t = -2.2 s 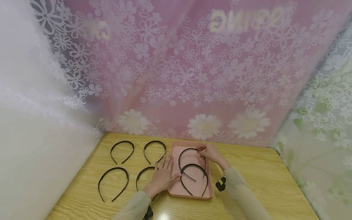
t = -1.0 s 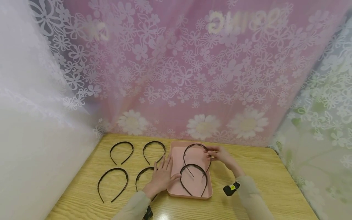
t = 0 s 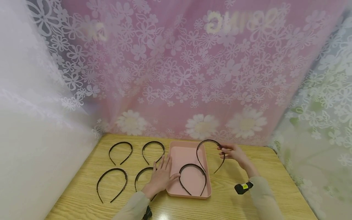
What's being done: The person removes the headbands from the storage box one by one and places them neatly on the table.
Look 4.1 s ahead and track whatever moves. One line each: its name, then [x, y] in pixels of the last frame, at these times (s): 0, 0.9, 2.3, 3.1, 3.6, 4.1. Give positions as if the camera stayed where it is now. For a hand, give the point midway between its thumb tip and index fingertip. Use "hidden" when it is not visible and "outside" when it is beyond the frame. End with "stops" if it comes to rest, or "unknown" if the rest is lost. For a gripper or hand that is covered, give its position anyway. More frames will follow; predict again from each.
black toothed headband: [211, 155] [226, 156] [226, 169] stops
right hand: [224, 146] [239, 149] [239, 162] [239, 163] [236, 154] [227, 151]

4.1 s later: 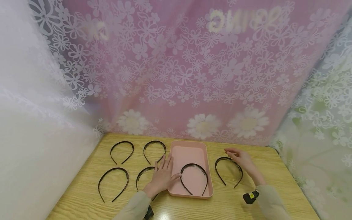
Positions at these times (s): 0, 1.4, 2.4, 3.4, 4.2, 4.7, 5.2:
black toothed headband: [194, 179] [194, 179] [194, 179] [195, 177] [197, 175] [200, 167] [203, 166]
right hand: [229, 151] [202, 152] [196, 164] [200, 161] [204, 158] [209, 152] [212, 151]

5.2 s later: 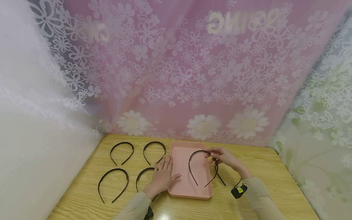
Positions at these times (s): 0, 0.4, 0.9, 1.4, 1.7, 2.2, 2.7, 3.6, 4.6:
black toothed headband: [203, 167] [207, 166] [214, 164] [223, 165] [229, 165] [238, 162] [247, 163] [260, 167] [262, 174]
right hand: [211, 152] [216, 150] [223, 150] [231, 151] [238, 151] [248, 149] [256, 150] [268, 155] [268, 158]

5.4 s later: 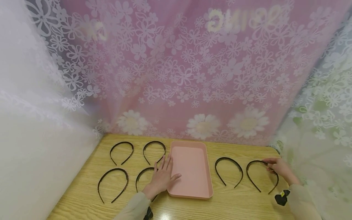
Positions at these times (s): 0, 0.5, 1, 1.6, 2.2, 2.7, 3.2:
right hand: [269, 161] [269, 162] [269, 163] [269, 163] [267, 156] [256, 154] [243, 155]

